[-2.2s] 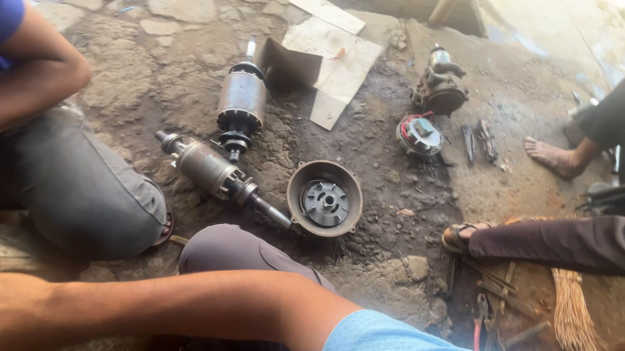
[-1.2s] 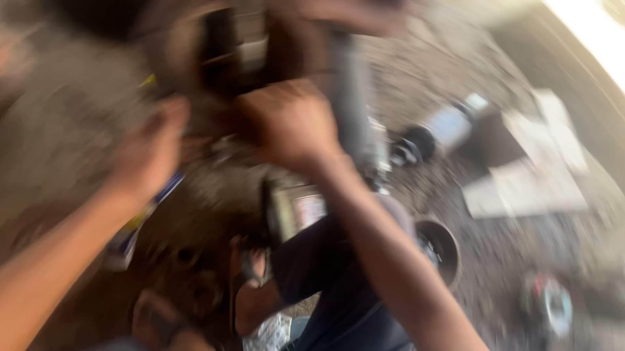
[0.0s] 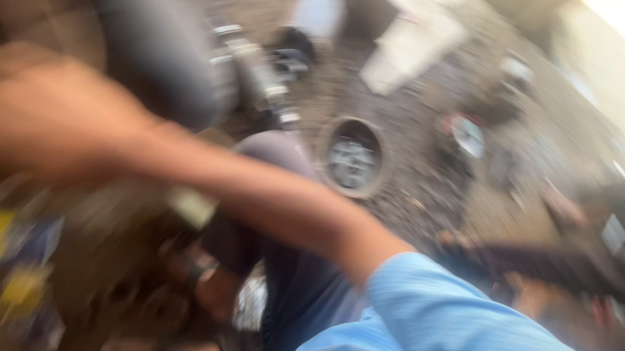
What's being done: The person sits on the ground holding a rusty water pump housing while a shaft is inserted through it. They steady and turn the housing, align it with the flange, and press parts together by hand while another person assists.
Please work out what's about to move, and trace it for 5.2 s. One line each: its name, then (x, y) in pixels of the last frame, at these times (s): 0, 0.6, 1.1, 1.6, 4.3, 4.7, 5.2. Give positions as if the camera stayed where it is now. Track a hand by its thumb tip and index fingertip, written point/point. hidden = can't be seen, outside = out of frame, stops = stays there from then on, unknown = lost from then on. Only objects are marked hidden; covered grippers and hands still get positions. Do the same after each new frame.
rusty flanged pump housing with shaft: (39, 34) outside outside outside (82, 92) outside outside
left hand: outside outside outside outside (70, 140)/(64, 145) (31, 158)/outside (58, 141)/outside
right hand: (42, 165)/outside (67, 88)/(18, 61) outside (18, 102)/outside unknown

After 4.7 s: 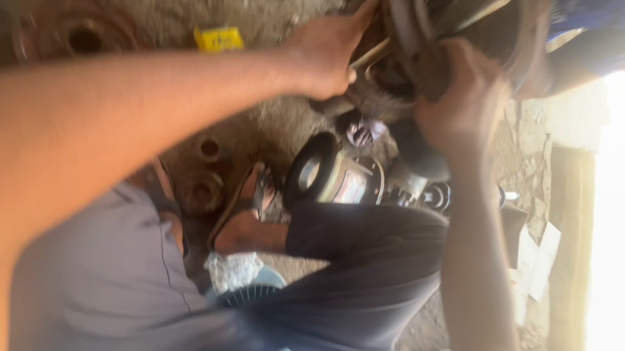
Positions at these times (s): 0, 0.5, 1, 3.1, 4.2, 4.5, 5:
rusty flanged pump housing with shaft: (430, 44) (451, 21) (439, 35) (383, 79) (430, 20) (432, 18) (426, 29)
left hand: (349, 77)/(370, 0) (368, 90)/outside (369, 104)/(363, 5) (349, 106)/(340, 25) (364, 106)/(345, 15) stops
right hand: (436, 82)/(441, 50) (439, 65)/(455, 32) (440, 62)/(460, 27) unknown

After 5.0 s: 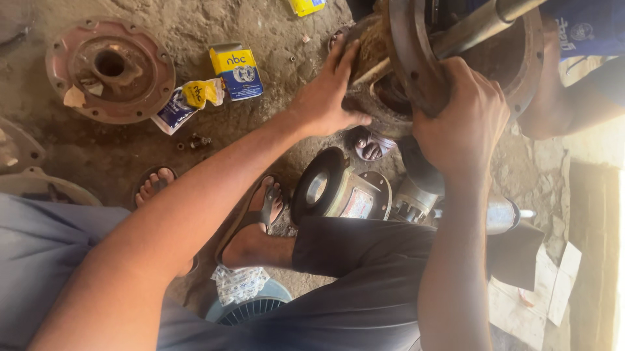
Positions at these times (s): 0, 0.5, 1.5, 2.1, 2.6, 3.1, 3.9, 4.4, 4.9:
rusty flanged pump housing with shaft: (430, 54) (426, 53) (443, 73) (434, 75) (441, 56) (458, 26) (434, 52) (434, 55) (441, 58)
left hand: (367, 127)/(349, 40) (361, 126)/(341, 40) (374, 130)/(373, 42) (383, 104)/(366, 56) (373, 109)/(360, 62) (363, 111)/(337, 32) (368, 125)/(345, 47) (367, 136)/(352, 35) (374, 131)/(357, 30)
right hand: (420, 101)/(437, 78) (413, 98)/(428, 76) (433, 100)/(453, 87) (450, 76)/(487, 46) (541, 22)/(492, 43) (465, 60)/(473, 73) (436, 95)/(445, 104) (451, 93)/(461, 121) (464, 87)/(468, 118)

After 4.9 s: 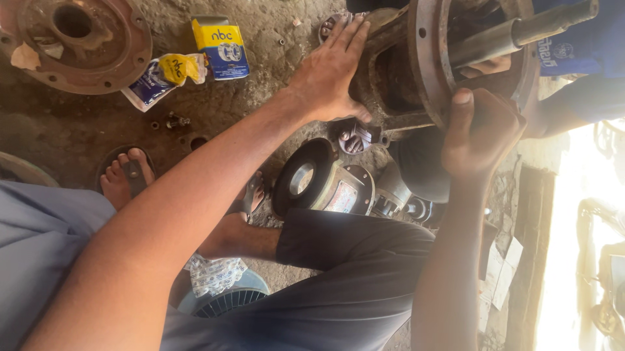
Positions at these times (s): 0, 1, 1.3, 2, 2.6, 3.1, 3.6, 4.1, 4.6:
rusty flanged pump housing with shaft: (441, 60) (440, 61) (438, 63) (436, 76) (443, 82) (449, 58) (440, 57) stops
left hand: (366, 126)/(358, 20) (360, 125)/(355, 17) (358, 125)/(355, 18) (361, 126)/(359, 26) (366, 132)/(373, 29) (364, 129)/(369, 23) (362, 129)/(362, 25) (363, 129)/(365, 25) (365, 130)/(369, 25)
right hand: (466, 92)/(460, 121) (456, 91)/(454, 110) (452, 91)/(454, 122) (460, 100)/(460, 128) (467, 108)/(461, 134) (462, 96)/(458, 109) (453, 95)/(455, 112) (454, 96)/(451, 117) (457, 98)/(453, 129)

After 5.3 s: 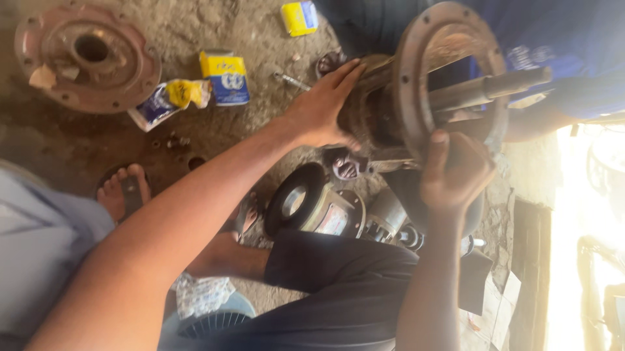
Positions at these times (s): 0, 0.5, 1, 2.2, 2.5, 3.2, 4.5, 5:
right hand: (443, 130)/(436, 153) (446, 127)/(440, 150) (442, 133)/(436, 150) (454, 135)/(432, 151) (451, 133)/(434, 141) (467, 128)/(451, 138) (483, 126)/(462, 137) (457, 136)/(447, 141)

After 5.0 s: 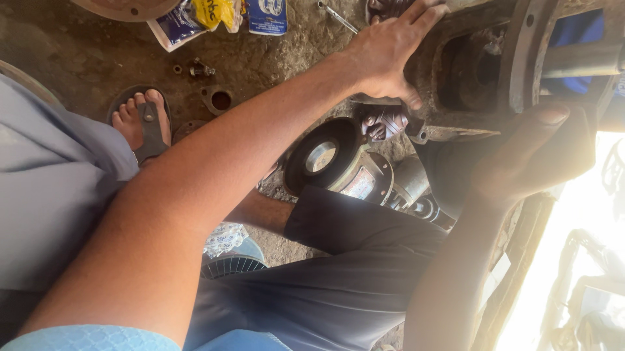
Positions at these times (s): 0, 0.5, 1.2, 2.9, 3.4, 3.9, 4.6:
rusty flanged pump housing with shaft: (513, 60) (511, 63) (482, 83) (466, 98) (511, 47) (519, 68) (525, 54)
right hand: (559, 122)/(527, 123) (561, 112)/(531, 118) (414, 122)/(460, 97) (366, 101)/(379, 112) (481, 103)/(482, 111) (509, 107)/(492, 125) (556, 105)/(520, 116)

